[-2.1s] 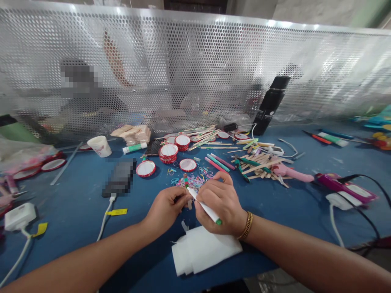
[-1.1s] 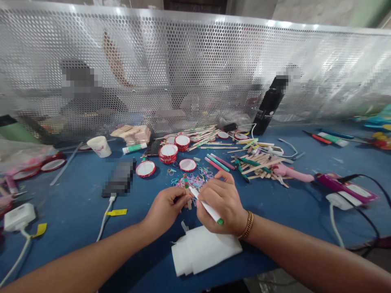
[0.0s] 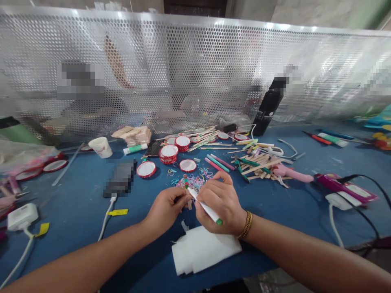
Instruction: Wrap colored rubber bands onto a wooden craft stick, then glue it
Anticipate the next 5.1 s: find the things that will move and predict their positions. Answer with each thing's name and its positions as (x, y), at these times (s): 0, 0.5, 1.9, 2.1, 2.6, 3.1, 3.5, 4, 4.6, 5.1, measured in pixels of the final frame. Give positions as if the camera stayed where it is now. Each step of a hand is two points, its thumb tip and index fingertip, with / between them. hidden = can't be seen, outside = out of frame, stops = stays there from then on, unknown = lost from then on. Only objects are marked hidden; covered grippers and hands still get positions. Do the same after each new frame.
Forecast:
white marker with green end: (205, 206) (199, 212) (204, 199) (199, 185) (189, 183) (189, 185) stops
wooden craft stick with colored stripes: (188, 192) (187, 192) (175, 180) (173, 177) stops
left hand: (190, 196)/(188, 207) (184, 201)/(188, 208) (178, 181)/(177, 192) stops
right hand: (200, 202)/(203, 206) (193, 209)/(192, 209) (195, 193)/(196, 195) (191, 183)/(189, 182) (184, 180)/(186, 181) (183, 182)/(185, 184) stops

